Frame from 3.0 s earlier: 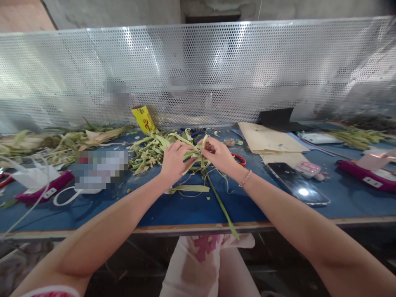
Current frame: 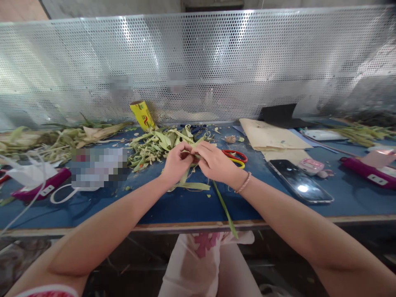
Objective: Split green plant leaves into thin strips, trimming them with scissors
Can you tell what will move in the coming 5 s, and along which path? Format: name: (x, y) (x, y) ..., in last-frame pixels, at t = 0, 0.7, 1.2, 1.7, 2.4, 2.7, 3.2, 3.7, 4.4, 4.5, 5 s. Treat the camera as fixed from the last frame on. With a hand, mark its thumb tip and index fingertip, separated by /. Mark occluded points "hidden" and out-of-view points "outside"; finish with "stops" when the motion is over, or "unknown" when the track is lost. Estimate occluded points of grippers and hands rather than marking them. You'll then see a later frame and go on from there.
pale green folded leaf strips: (192, 152) (197, 148) (198, 146) (198, 147) (196, 147) (197, 146) (200, 149) (200, 146) (197, 147) stops
left hand: (193, 158)/(193, 155) (195, 153)/(193, 150) (197, 153)/(195, 150) (199, 153)/(196, 152) (194, 148)/(191, 151) (195, 150)/(192, 153) (197, 155)/(198, 155) (196, 155)/(199, 155) (201, 156)/(197, 155) (201, 156)/(197, 156) (196, 152)/(191, 153)
right hand: (201, 159)/(193, 159) (198, 149)/(197, 154) (199, 144)/(205, 154) (197, 148)/(201, 146) (206, 143)/(205, 142) (206, 141)/(204, 139) (201, 148)/(197, 148) (200, 147)/(204, 155) (197, 150)/(201, 157) (197, 150)/(200, 158) (202, 154)/(200, 150)

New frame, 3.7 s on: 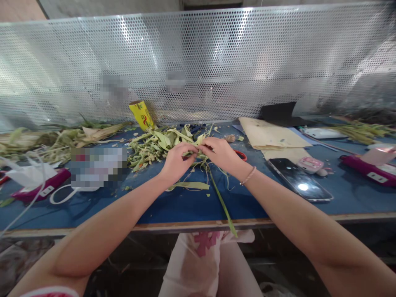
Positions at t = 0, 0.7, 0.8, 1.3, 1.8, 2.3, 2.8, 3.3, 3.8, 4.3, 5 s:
pale green folded leaf strips: (199, 145) (196, 146) (196, 146) (194, 148) (195, 147) (195, 146) (196, 146) (197, 149) (196, 152) (190, 154) (189, 162)
left hand: (195, 155)/(199, 155) (200, 155)/(196, 155) (200, 156)/(196, 155) (195, 152)/(191, 152) (193, 149)/(188, 149) (193, 150)/(189, 150) (195, 149)/(191, 151) (193, 153)/(194, 147) (197, 152)/(197, 147) (191, 143)/(190, 148) (197, 151)/(193, 151)
right hand: (199, 147)/(203, 154) (196, 149)/(200, 157) (196, 150)/(200, 157) (201, 153)/(199, 150) (204, 149)/(201, 138) (207, 152)/(199, 138) (201, 146)/(199, 142) (211, 143)/(207, 136) (206, 150)/(201, 144) (200, 157)/(197, 156) (187, 167)/(176, 156)

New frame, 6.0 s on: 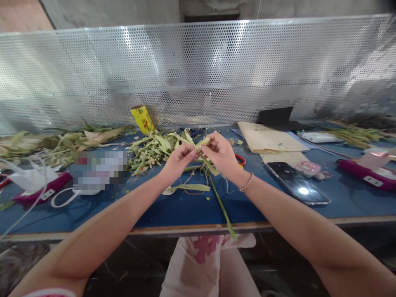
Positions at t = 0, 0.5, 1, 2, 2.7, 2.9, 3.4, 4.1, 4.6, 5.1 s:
pale green folded leaf strips: (199, 149) (199, 154) (198, 157) (198, 151) (191, 158) (190, 168) (196, 151) (193, 158) (198, 156) (198, 154)
left hand: (196, 152)/(195, 153) (199, 156)/(196, 157) (193, 153)/(190, 157) (195, 156)/(191, 158) (192, 157)/(191, 155) (197, 159)/(199, 158) (198, 163)/(194, 149) (190, 156)/(194, 155) (200, 162)/(200, 158) (195, 155)/(193, 160)
right hand: (201, 148)/(205, 144) (203, 151)/(198, 150) (198, 167)/(191, 156) (195, 157)/(202, 162) (202, 157)/(190, 149) (195, 171)/(184, 165) (204, 151)/(198, 146) (193, 157)/(187, 157) (198, 152)/(197, 151) (205, 152)/(199, 153)

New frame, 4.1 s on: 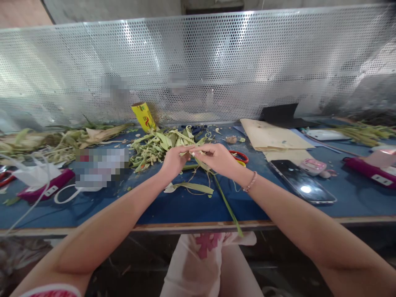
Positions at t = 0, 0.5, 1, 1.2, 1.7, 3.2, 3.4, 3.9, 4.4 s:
pale green folded leaf strips: (195, 155) (200, 153) (199, 151) (197, 150) (197, 148) (198, 148) (197, 147) (193, 145) (196, 153)
left hand: (192, 154)/(196, 152) (201, 159)/(202, 155) (197, 152)/(195, 157) (194, 151)/(194, 155) (193, 149)/(190, 153) (201, 155)/(197, 151) (197, 152)/(195, 152) (192, 145)/(189, 150) (200, 160)/(196, 160)
right hand: (195, 154)/(189, 154) (199, 149)/(198, 148) (206, 150)/(200, 150) (208, 148)/(198, 153) (200, 155)/(195, 156) (199, 148)/(203, 150) (200, 145)/(203, 146) (203, 144)/(198, 145) (200, 150)/(199, 150)

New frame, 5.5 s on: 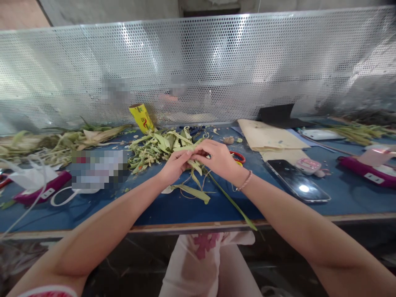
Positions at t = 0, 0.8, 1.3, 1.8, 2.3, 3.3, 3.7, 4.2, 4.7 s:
pale green folded leaf strips: (194, 162) (191, 156) (190, 152) (193, 154) (193, 159) (194, 157) (196, 155) (195, 153) (194, 147)
left hand: (192, 151)/(195, 159) (190, 146)/(193, 155) (187, 148)/(178, 159) (194, 150)/(187, 161) (197, 152)/(193, 160) (194, 150)/(194, 156) (196, 160)/(194, 153) (195, 157)/(191, 153) (192, 152)/(189, 147)
right hand: (193, 156)/(194, 157) (194, 156)/(191, 157) (192, 150)/(197, 158) (196, 148)/(194, 149) (198, 154)/(185, 156) (194, 153)/(193, 150) (196, 150)/(195, 149) (201, 148)/(192, 149) (202, 148)/(200, 143)

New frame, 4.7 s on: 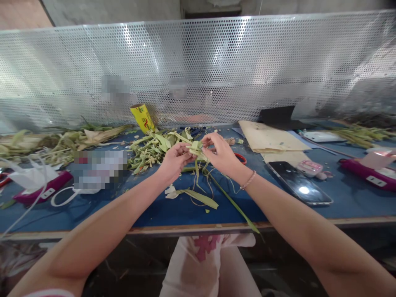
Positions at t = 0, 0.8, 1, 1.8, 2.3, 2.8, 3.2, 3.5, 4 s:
pale green folded leaf strips: (196, 148) (192, 147) (193, 147) (192, 146) (192, 146) (193, 146) (195, 148) (194, 149) (188, 151)
left hand: (194, 153)/(190, 147) (191, 151)/(187, 146) (191, 152)/(187, 147) (190, 150)/(187, 147) (194, 151)/(188, 144) (196, 154)/(190, 144) (199, 161)/(194, 142) (198, 157)/(193, 147) (183, 143)/(183, 151)
right hand: (204, 149)/(201, 144) (199, 150)/(195, 146) (201, 149)/(197, 146) (204, 147)/(201, 146) (198, 151)/(200, 145) (200, 150)/(200, 143) (203, 147)/(203, 141) (202, 148)/(201, 142) (195, 156)/(194, 150)

